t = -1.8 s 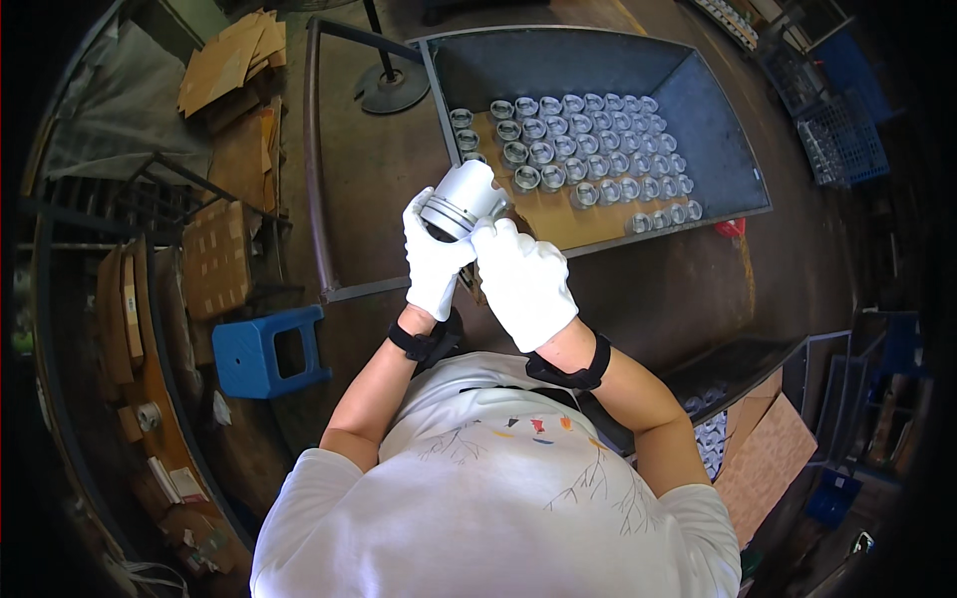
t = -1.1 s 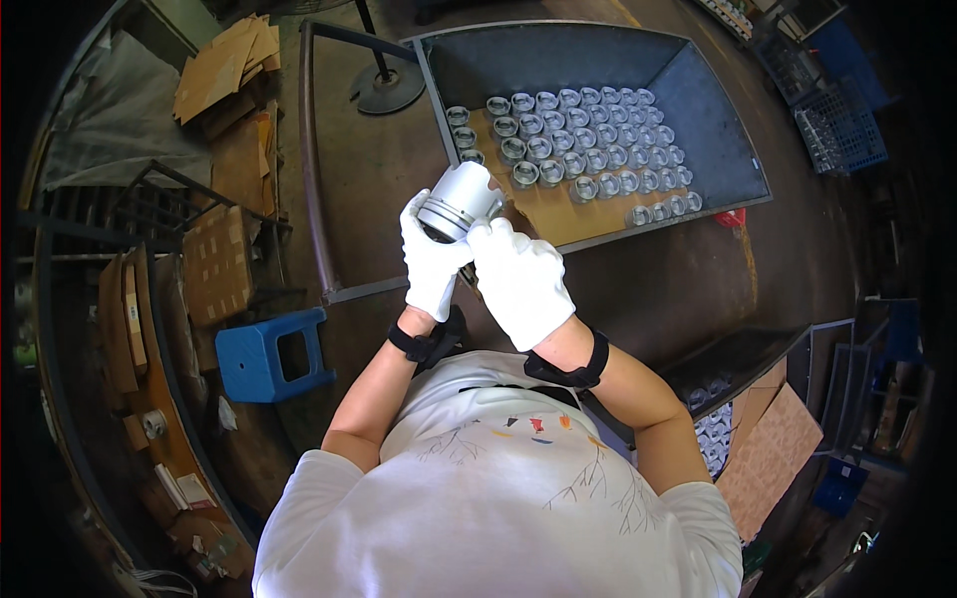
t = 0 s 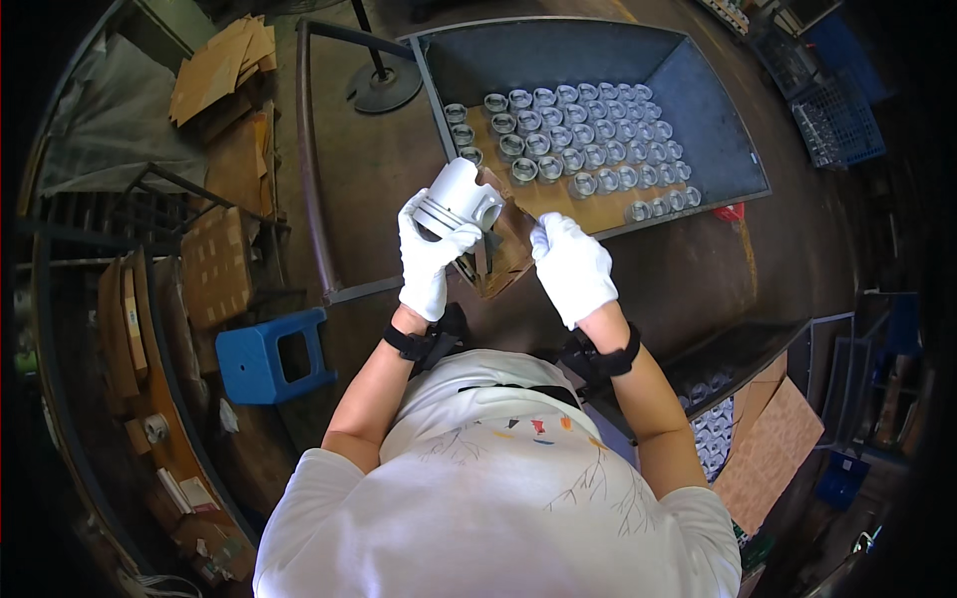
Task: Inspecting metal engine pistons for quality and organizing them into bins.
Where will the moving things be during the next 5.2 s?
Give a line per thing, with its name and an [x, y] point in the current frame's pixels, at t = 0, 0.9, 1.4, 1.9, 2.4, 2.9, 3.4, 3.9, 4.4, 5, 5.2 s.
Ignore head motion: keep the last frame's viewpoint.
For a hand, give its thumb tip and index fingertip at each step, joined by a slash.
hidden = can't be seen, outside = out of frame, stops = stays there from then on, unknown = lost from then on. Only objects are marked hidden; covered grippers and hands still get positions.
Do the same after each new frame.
silver metal piston: [458, 202] [582, 242] [695, 318] [746, 378] [745, 400] [696, 485] [639, 525] [642, 518] [646, 511] [634, 505] [631, 508]
left hand: [472, 234]/[431, 192] [547, 220]/[570, 222] [679, 290]/[680, 297] [735, 340]/[728, 366] [744, 373]/[733, 397] [705, 411]/[706, 400] [683, 395]/[688, 375] stops
right hand: [537, 233]/[545, 227] [591, 225]/[594, 239] [698, 297]/[682, 300] [756, 375]/[741, 372] [737, 414]/[722, 413] [684, 496]/[678, 490] [631, 531]/[629, 529] [645, 520]/[638, 520] [651, 511]/[645, 512] [629, 515]/[624, 514] [621, 510]/[619, 507]

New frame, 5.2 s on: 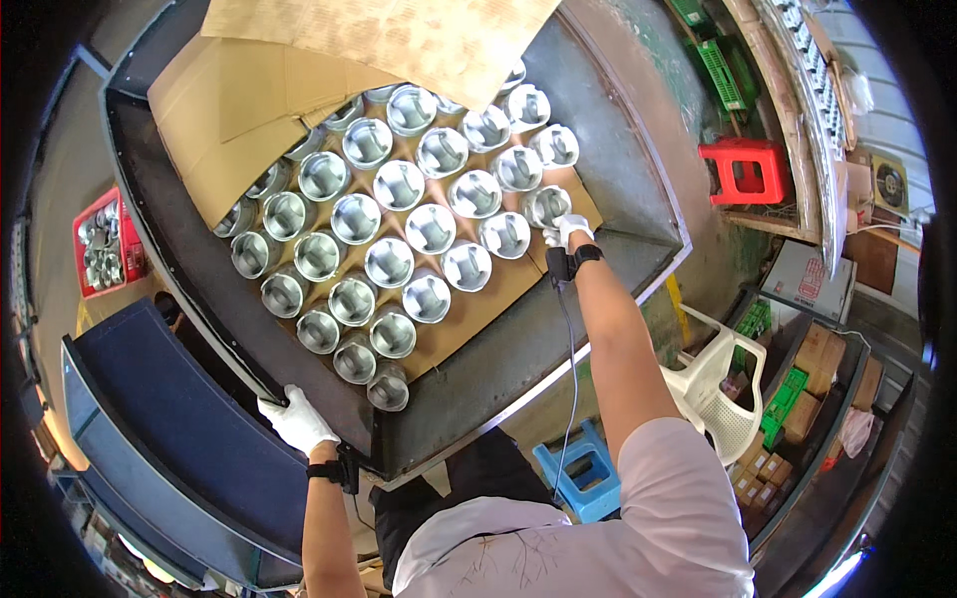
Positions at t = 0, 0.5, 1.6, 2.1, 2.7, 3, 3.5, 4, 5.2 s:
left hand: [287, 389]/[266, 392] [287, 387]/[264, 392] [291, 387]/[269, 392] [289, 388]/[267, 393] [290, 381]/[267, 380] [289, 391]/[276, 376] [320, 478]/[319, 481] [340, 490]/[343, 486] [351, 500]/[352, 495]
right hand: [552, 218]/[548, 221] [550, 215]/[545, 217] [505, 171]/[520, 165] [522, 162]/[529, 162] [542, 329]/[547, 324] [461, 412]/[469, 408] [422, 445]/[429, 433] [561, 230]/[562, 242] [541, 210]/[533, 215]

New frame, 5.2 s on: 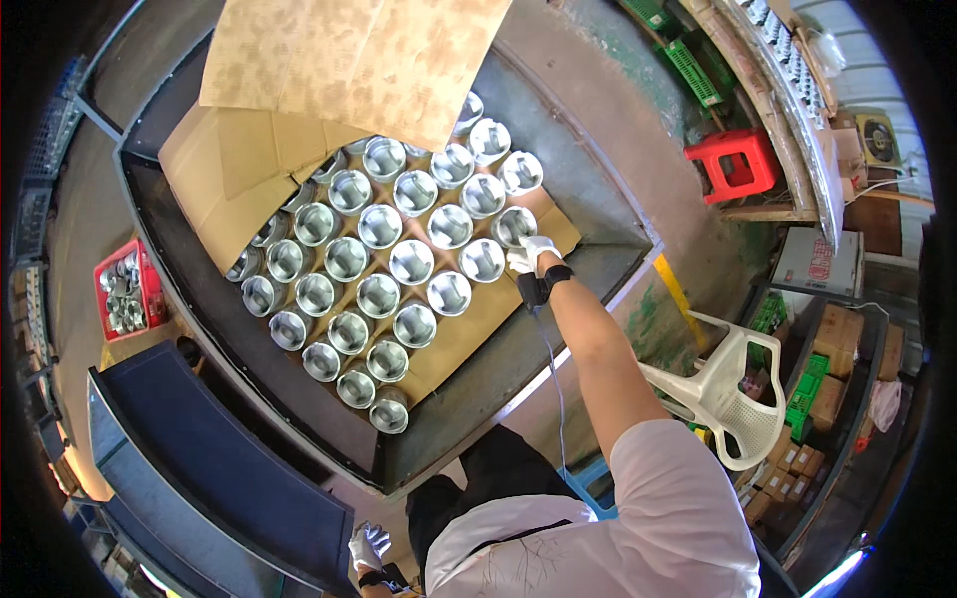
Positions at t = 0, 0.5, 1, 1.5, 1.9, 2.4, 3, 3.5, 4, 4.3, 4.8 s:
silver metal piston: hidden hidden hidden [241, 490] [241, 490] [241, 490] [245, 475] [228, 530] [205, 568] [223, 569] [272, 567]
left hand: [363, 525]/[365, 521] [341, 515]/[341, 508] [310, 563]/[301, 553] [290, 588]/[284, 579] [289, 558]/[298, 553] [298, 559]/[307, 555] [296, 558]/[299, 556] [292, 556]/[298, 552] [257, 568]/[253, 559] [235, 578]/[233, 563] [236, 561]/[238, 537]
right hand: [518, 237]/[512, 243] [481, 289]/[479, 288] [273, 484]/[277, 476] [211, 561]/[212, 553] [184, 544]/[188, 540] [240, 479]/[236, 471] [248, 465]/[247, 464] [225, 517]/[228, 512] [190, 543]/[193, 543] [213, 542]/[217, 543] [281, 533]/[263, 521]

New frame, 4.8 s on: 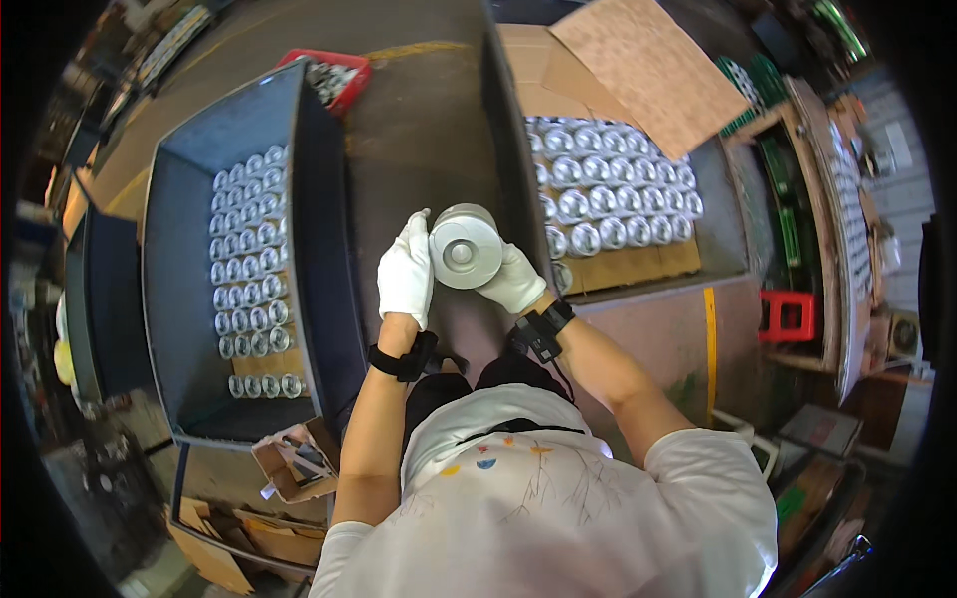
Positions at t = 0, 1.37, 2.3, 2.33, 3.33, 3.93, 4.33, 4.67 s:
silver metal piston: [465, 248] [655, 237] [669, 265] [669, 265] [672, 267] [635, 279] stops
left hand: [417, 220]/[424, 218] [647, 259]/[636, 218] [641, 291]/[679, 238] [641, 292]/[679, 239] [662, 235]/[669, 237] [625, 270]/[630, 251] [626, 260]/[629, 252] [626, 255]/[631, 253]
right hand: [483, 244]/[462, 229] [657, 259]/[654, 240] [647, 277]/[660, 271] [648, 278]/[660, 272] [657, 282]/[660, 272] [629, 295]/[628, 283] [622, 293]/[625, 281] [620, 298]/[622, 285]

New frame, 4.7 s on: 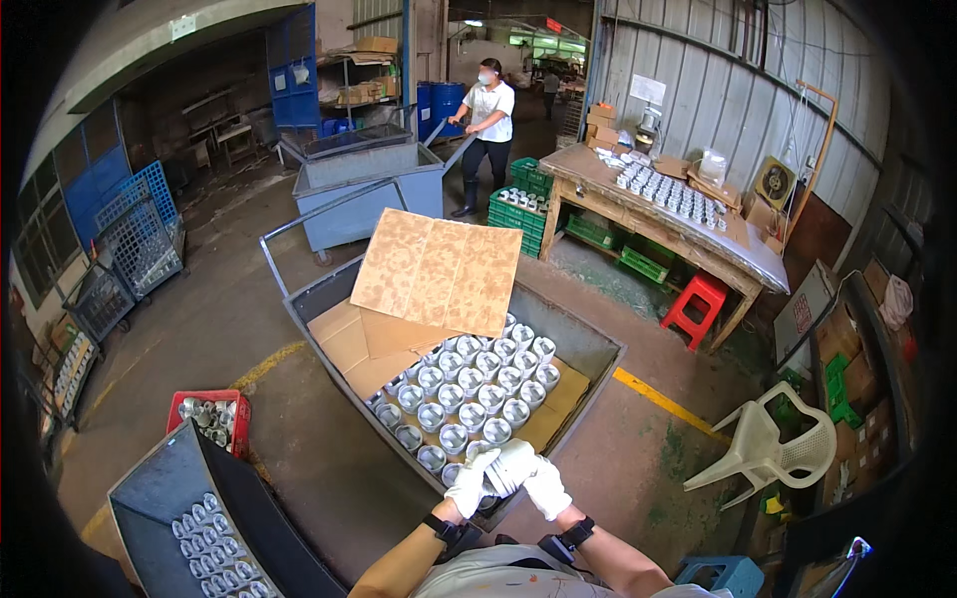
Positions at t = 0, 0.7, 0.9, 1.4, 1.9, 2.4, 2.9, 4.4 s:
silver metal piston: [510, 468] [503, 470] [502, 476] [487, 447] [496, 462] [468, 461] [460, 466] [572, 377]
left hand: [493, 454]/[499, 447] [491, 454]/[495, 449] [491, 459]/[496, 454] [470, 439]/[495, 436] [469, 448]/[492, 446] [443, 446]/[476, 444] [425, 450]/[463, 455] [411, 486]/[383, 490]
right hand: [523, 477]/[517, 468] [519, 478]/[513, 470] [518, 482]/[512, 473] [502, 451]/[500, 442] [501, 448]/[495, 444] [525, 422]/[517, 439] [515, 452]/[507, 462] [578, 383]/[577, 386]

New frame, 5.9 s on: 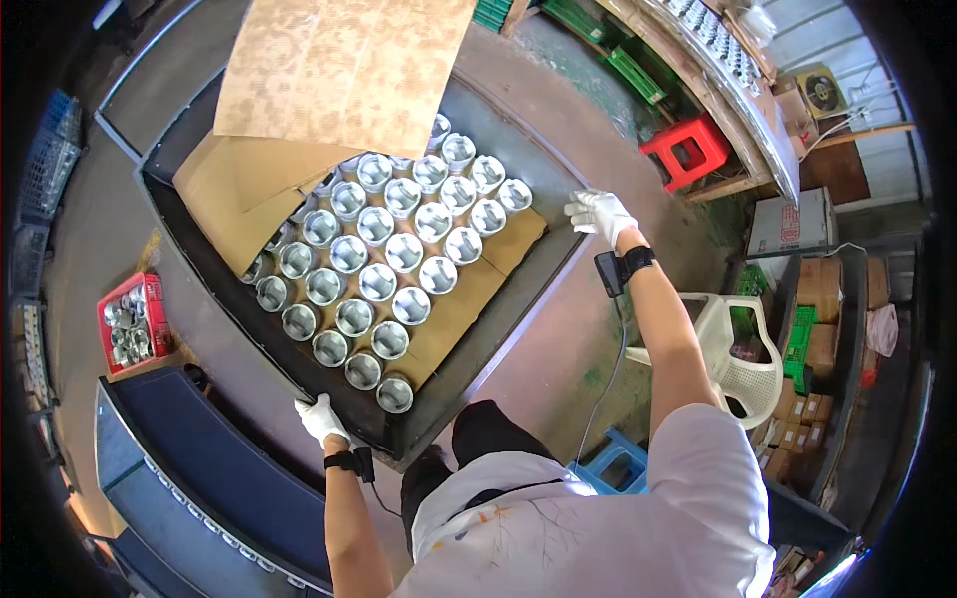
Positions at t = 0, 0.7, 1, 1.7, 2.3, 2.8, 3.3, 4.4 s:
left hand: [322, 394]/[300, 389] [319, 417]/[296, 417] [319, 425]/[296, 425] [318, 427]/[294, 429] [320, 421]/[298, 422] [320, 423]/[296, 425] [321, 421]/[297, 423] [326, 405]/[307, 406]
right hand: [577, 192]/[571, 195] [496, 189]/[500, 191] [470, 177]/[481, 175] [463, 187]/[473, 184] [477, 184]/[486, 183] [506, 202]/[517, 198] [499, 214]/[506, 205] [502, 275]/[504, 273]

